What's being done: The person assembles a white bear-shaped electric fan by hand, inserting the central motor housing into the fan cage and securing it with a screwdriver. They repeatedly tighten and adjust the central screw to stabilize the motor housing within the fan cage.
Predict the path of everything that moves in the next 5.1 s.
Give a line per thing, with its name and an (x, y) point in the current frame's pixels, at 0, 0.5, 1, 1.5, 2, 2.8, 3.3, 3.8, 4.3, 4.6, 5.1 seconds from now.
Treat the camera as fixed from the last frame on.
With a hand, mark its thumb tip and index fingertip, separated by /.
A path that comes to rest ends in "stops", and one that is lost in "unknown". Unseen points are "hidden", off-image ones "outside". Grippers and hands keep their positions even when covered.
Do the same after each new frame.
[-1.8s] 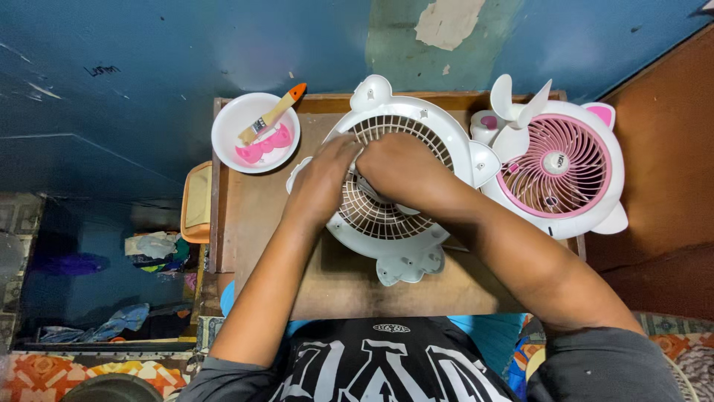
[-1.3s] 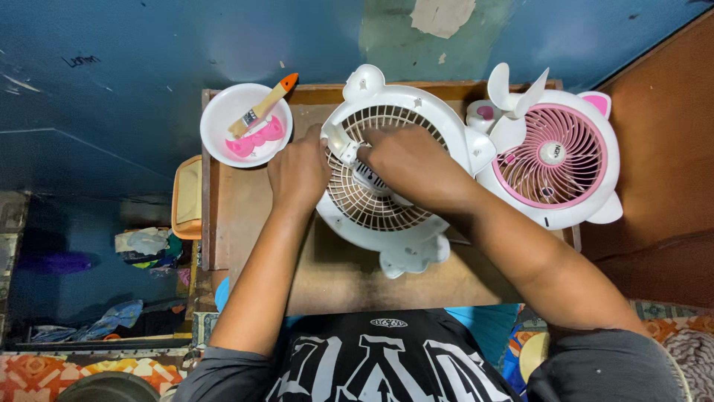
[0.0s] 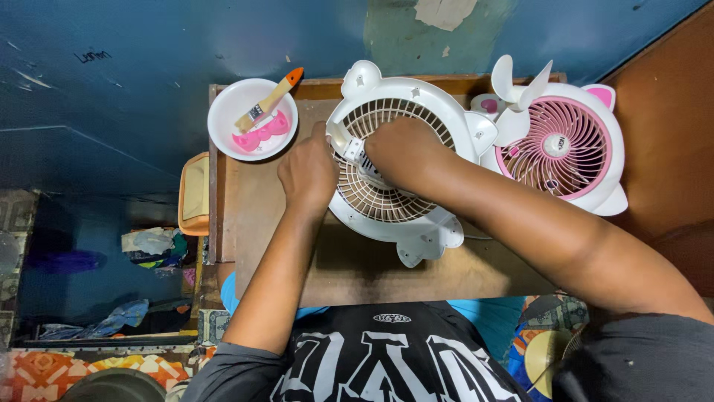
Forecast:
left hand: (326, 141)/(324, 133) (327, 140)/(325, 131) (325, 140)/(323, 133) (328, 143)/(326, 133) (333, 149)/(322, 125) (374, 187)/(381, 147) (377, 191)/(384, 146) (373, 190)/(385, 145) (373, 189)/(383, 147) stops
right hand: (393, 165)/(392, 161) (384, 168)/(395, 172) (372, 158)/(372, 155) (373, 168)/(377, 168) (405, 165)/(394, 137) (416, 144)/(401, 134) (414, 142)/(397, 130) (424, 140)/(412, 125) (413, 148)/(395, 136) (408, 142)/(407, 138) (397, 139)/(385, 131)

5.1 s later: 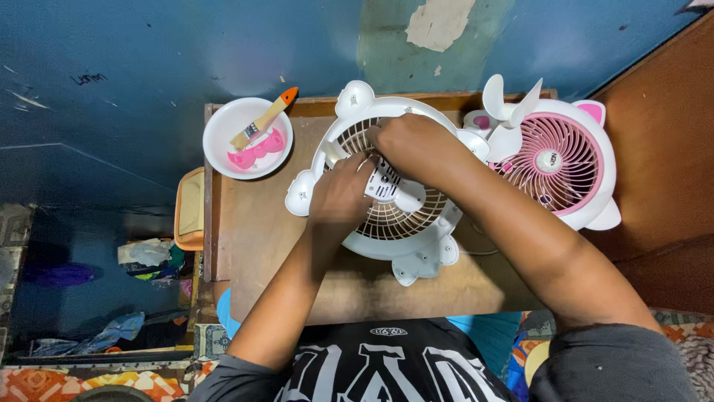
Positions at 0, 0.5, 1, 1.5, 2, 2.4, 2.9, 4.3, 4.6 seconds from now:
white bear-shaped fan cage with motor housing: (388, 179) (387, 178) (388, 179) (389, 176) (389, 177) (390, 177) (391, 176) (385, 171) (384, 162)
red-handled screwdriver: hidden hidden hidden hidden hidden hidden hidden (469, 110) (470, 93)
left hand: (371, 201)/(374, 163) (372, 201)/(373, 157) (372, 200)/(373, 163) (374, 199)/(373, 162) (371, 199)/(371, 165) (374, 198)/(374, 159) (373, 198)/(375, 157) (371, 193)/(367, 151) (333, 170)/(294, 140)
right hand: (391, 152)/(379, 144) (403, 152)/(390, 141) (394, 156)/(392, 156) (388, 149)/(386, 142) (395, 164)/(390, 155) (397, 146)/(393, 140) (412, 159)/(406, 151) (437, 147)/(470, 121) (436, 124)/(473, 96)

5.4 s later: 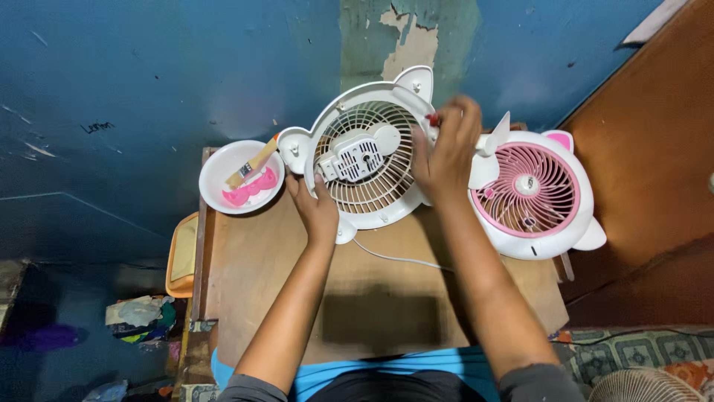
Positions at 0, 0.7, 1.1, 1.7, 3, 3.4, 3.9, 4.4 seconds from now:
white bear-shaped fan cage with motor housing: (368, 154) (382, 153) (385, 153) (384, 151) (385, 151) (383, 148) (384, 149) (385, 153)
red-handled screwdriver: (432, 118) (384, 167) (377, 162) (370, 153) (368, 153) (371, 151) hidden hidden
left hand: (318, 177)/(313, 164) (344, 189)/(332, 163) (338, 194)/(327, 167) (336, 195)/(325, 164) stops
right hand: (415, 127)/(437, 120) (392, 179)/(395, 168) (387, 173)/(386, 158) (385, 168)/(387, 165) (378, 163)/(385, 168) (377, 150)/(389, 158) (380, 164)/(382, 164) (379, 150)/(388, 157)

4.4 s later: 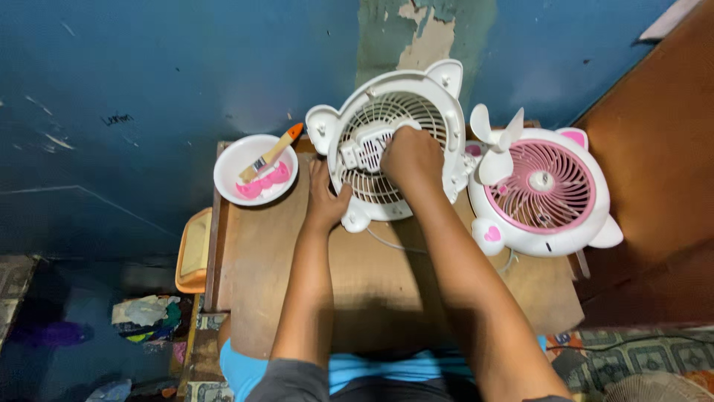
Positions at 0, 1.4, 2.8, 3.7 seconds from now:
red-handled screwdriver: hidden (421, 206) (400, 149) (393, 147)
left hand: (344, 184)/(341, 158) (353, 185)/(326, 158) (350, 173)/(336, 142) (347, 174)/(336, 145)
right hand: (390, 140)/(399, 148) (423, 212)/(423, 205) (401, 148)/(406, 141) (391, 150)/(398, 150)

